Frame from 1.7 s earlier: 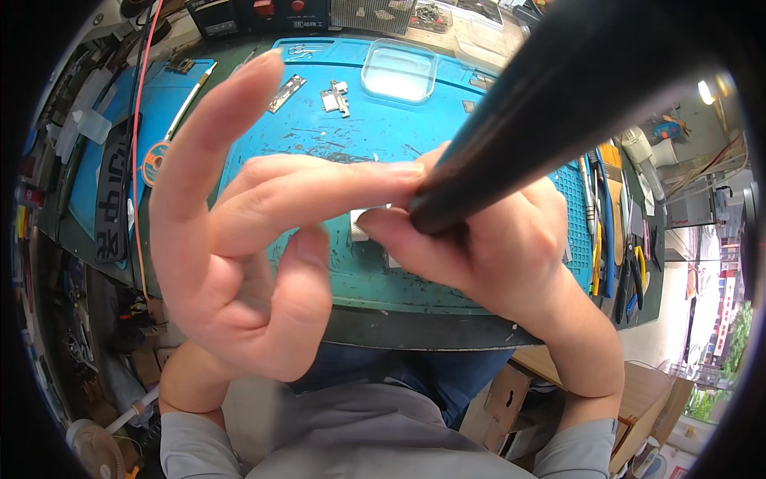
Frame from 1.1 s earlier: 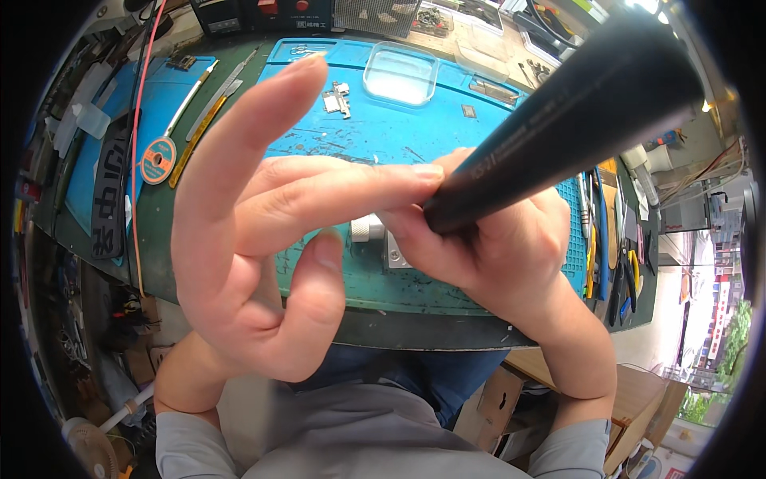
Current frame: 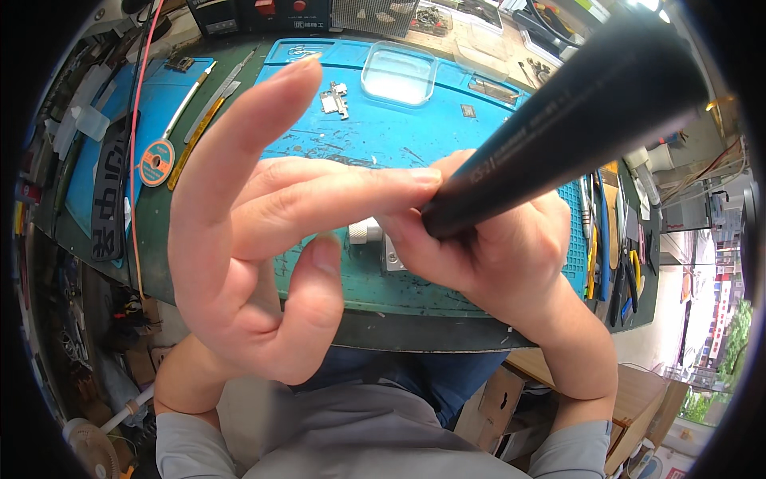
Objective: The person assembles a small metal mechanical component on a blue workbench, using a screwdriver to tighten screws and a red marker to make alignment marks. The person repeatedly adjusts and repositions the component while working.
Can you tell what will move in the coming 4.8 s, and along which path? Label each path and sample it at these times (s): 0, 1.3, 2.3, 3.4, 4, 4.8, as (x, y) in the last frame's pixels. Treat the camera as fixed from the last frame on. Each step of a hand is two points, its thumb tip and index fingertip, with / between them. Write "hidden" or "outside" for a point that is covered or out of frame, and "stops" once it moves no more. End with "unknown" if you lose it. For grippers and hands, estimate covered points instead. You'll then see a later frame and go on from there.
black rotary grinding pen: (545, 141) (536, 130) (531, 140) (518, 130) (518, 131) (511, 134)
left hand: (293, 261)/(234, 53) (288, 243)/(215, 77) (294, 250)/(216, 80) (274, 243)/(204, 82) (281, 253)/(208, 77) (286, 271)/(198, 58)
right hand: (384, 213)/(410, 197) (382, 204)/(413, 188) (378, 216)/(406, 194) (374, 208)/(406, 182) stops

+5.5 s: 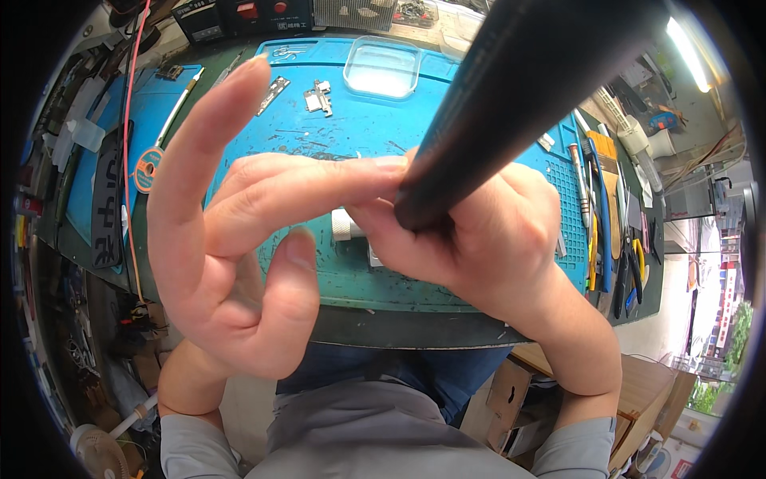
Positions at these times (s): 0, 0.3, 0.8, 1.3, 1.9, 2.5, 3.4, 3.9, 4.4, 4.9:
black rotary grinding pen: (491, 120) (502, 126) (498, 126) (492, 124) (485, 121) (577, 117) (471, 105) (460, 105) (444, 107) (439, 109)
left hand: (276, 256)/(184, 71) (313, 250)/(223, 72) (305, 256)/(212, 68) (298, 255)/(211, 72) (288, 241)/(212, 77) (287, 223)/(274, 61) (294, 230)/(251, 54) (267, 227)/(213, 70) (272, 228)/(216, 73) (271, 221)/(206, 76)
right hand: (360, 210)/(387, 184) (386, 212)/(415, 189) (376, 210)/(413, 185) unknown

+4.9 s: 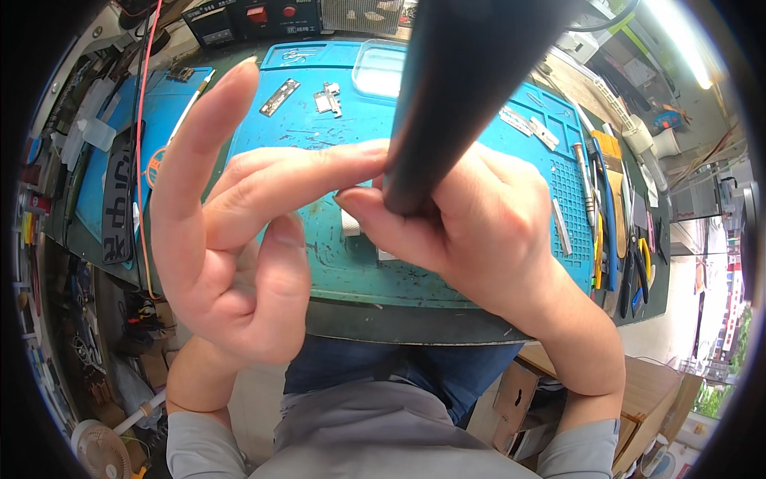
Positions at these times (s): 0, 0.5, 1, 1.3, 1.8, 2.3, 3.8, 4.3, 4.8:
black rotary grinding pen: (440, 108) (438, 109) (438, 114) (517, 108) (448, 196) (411, 306) (585, 184) stops
blue toothbrush: (609, 216) (609, 216) (609, 216) (609, 216) (609, 216) (609, 216) (637, 183) (504, 243) (509, 214)
left hand: (275, 216)/(213, 78) (275, 216)/(220, 74) (276, 218)/(240, 65) (278, 217)/(250, 60) (401, 260)/(433, 192) (405, 329)/(428, 252) (357, 247)/(316, 148) (283, 237)/(218, 159) (307, 244)/(270, 167)
right hand: (353, 204)/(381, 179) (353, 207)/(385, 182) (353, 212)/(378, 183) (376, 174)/(405, 153) (391, 302)/(414, 279) (407, 351)/(455, 334) (634, 225)/(633, 205) (546, 263)/(526, 235) (549, 253)/(525, 221)

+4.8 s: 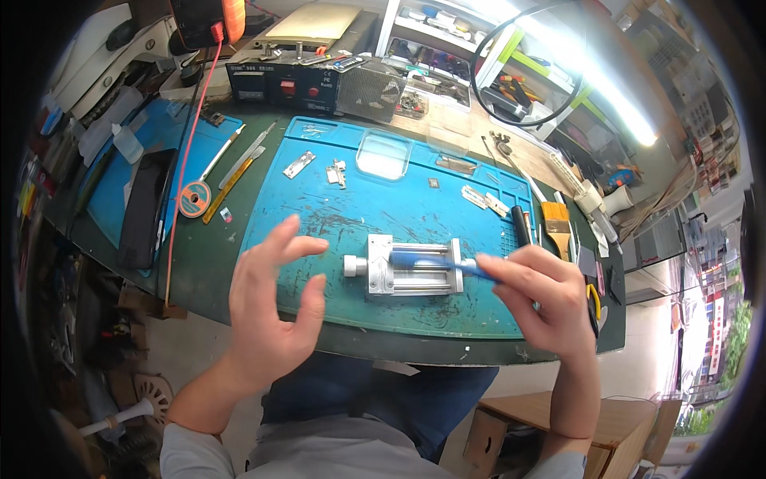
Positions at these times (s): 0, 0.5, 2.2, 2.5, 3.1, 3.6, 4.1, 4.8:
blue toothbrush: (461, 266) (457, 274) (565, 272) (565, 273) (583, 271) (480, 293) (461, 308) (580, 264)
left hand: (311, 282)/(298, 220) (343, 300)/(350, 248) (345, 317)/(373, 278) (348, 327)/(372, 282) (341, 355)/(342, 339) outside/(510, 460) outside/(462, 436) (359, 307)/(371, 211)
right hand: (495, 296)/(473, 271) (486, 309)/(467, 284) (569, 306)/(575, 283) (569, 306)/(574, 282) (576, 316)/(585, 293) (508, 331)/(503, 304) (504, 328)/(484, 306) (580, 294)/(583, 271)

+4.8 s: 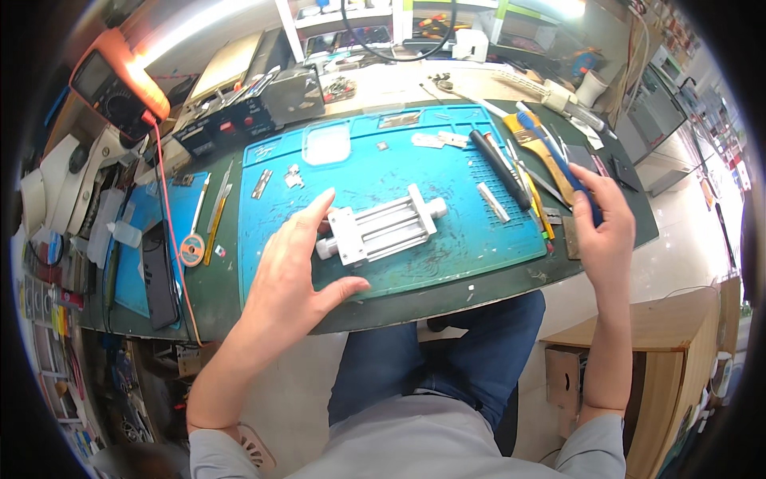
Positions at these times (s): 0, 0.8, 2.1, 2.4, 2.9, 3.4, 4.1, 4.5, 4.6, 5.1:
blue toothbrush: (563, 162) (529, 153) stops
left hand: (358, 284)/(330, 195) (338, 284)/(341, 205) (340, 288)/(341, 209) (341, 293)/(343, 202) (341, 288)/(348, 196) (338, 269)/(345, 198) (341, 261)/(340, 192) (341, 265)/(337, 185) stops
right hand: (579, 194)/(572, 168) (411, 267)/(396, 200) (409, 261)/(414, 219) (409, 260)/(414, 215) (409, 257)/(409, 210) (402, 240)/(399, 198) (396, 234)/(402, 203) stops

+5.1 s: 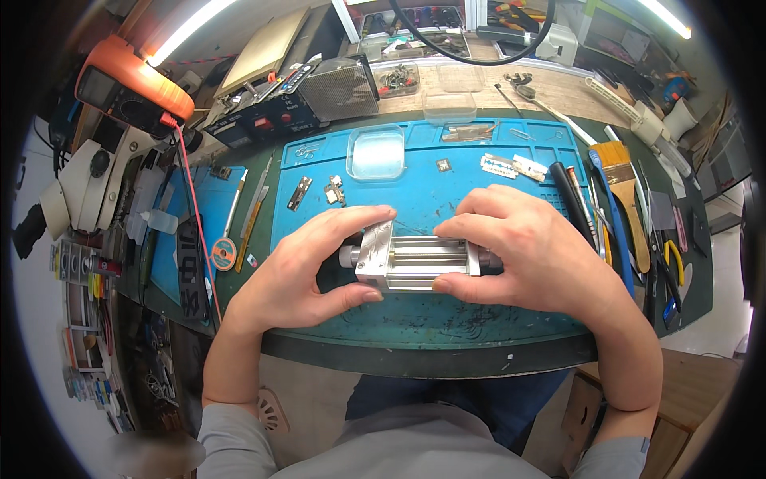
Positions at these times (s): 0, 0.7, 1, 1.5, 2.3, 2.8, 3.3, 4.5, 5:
left hand: (377, 301)/(383, 210) (376, 310)/(389, 215) (377, 315)/(394, 220) (377, 315)/(394, 220) (375, 315)/(394, 221) (387, 316)/(384, 201) (389, 307)/(373, 190) (376, 288)/(359, 177) (373, 307)/(386, 207)
right hand: (444, 285)/(456, 242) (446, 297)/(456, 244) (449, 301)/(452, 242) (449, 299)/(455, 247) (471, 306)/(460, 236) (492, 294)/(462, 223) (492, 297)/(456, 215) (478, 294)/(458, 211) (474, 305)/(467, 233)

